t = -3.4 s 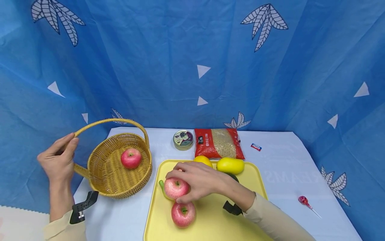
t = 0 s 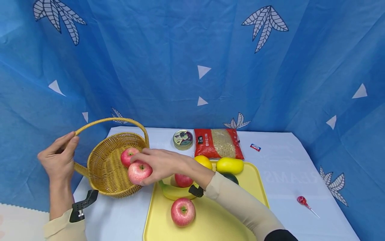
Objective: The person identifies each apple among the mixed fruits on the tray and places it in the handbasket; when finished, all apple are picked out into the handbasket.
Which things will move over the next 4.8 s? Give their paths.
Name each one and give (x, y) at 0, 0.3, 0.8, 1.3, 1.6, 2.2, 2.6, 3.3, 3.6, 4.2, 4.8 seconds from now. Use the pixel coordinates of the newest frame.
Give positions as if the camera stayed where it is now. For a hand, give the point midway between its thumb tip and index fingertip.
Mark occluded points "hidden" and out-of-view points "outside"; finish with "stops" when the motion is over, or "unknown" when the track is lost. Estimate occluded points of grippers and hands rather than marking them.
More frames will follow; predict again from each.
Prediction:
pale red apple: (140, 173) (137, 172) (135, 173) (132, 171) (130, 171) (133, 168) (133, 164) (132, 162) (132, 163) stops
right hand: (133, 175) (131, 175) (128, 176) (125, 174) (123, 175) (126, 170) (127, 166) stops

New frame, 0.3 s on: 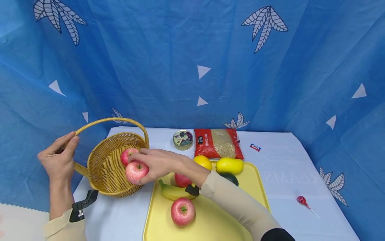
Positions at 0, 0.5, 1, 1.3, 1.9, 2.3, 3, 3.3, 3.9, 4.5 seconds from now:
pale red apple: (137, 172) (135, 172) (132, 171) (130, 171) (132, 168) (133, 164) (132, 162) (132, 163) stops
right hand: (131, 175) (128, 176) (125, 174) (123, 174) (126, 170) (127, 165) stops

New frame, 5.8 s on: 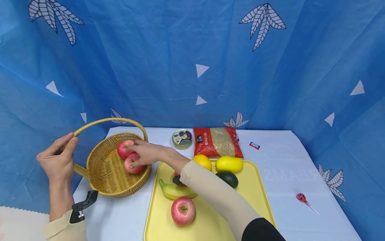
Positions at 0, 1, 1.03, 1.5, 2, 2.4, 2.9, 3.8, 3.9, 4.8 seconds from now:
right hand: (124, 163) (139, 176) (140, 177) (155, 187) (164, 197) (172, 207) (179, 216) stops

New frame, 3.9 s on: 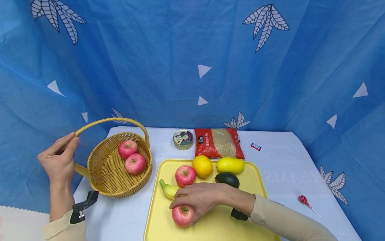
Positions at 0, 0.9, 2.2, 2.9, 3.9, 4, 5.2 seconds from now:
red apple: (183, 214) (183, 214) (182, 213) (180, 211) (173, 207) (172, 206) (163, 198)
right hand: (180, 220) (180, 220) (178, 219) (176, 217) (167, 213) (166, 212) (156, 204)

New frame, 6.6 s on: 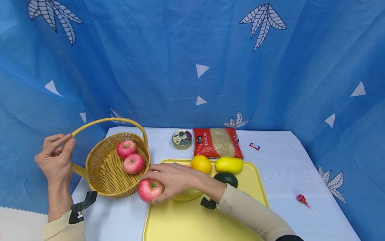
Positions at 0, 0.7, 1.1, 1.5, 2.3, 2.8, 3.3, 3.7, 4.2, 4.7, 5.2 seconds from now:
red apple: (152, 190) (141, 181) (137, 178) (133, 175) (129, 173) (125, 176) (127, 175) (129, 172) (133, 167) (130, 165) (129, 164)
right hand: (144, 194) (133, 184) (129, 181) (125, 177) (122, 176) (118, 179) (120, 177) (123, 173) (127, 167) (124, 165) (122, 164)

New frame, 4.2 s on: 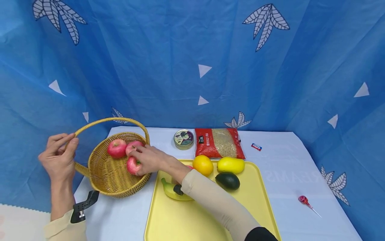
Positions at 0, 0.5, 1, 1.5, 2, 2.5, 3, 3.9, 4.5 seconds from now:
right hand: (130, 167) (126, 165) (125, 164) (126, 164) (127, 164) (128, 164) (127, 162) (136, 167) (156, 170)

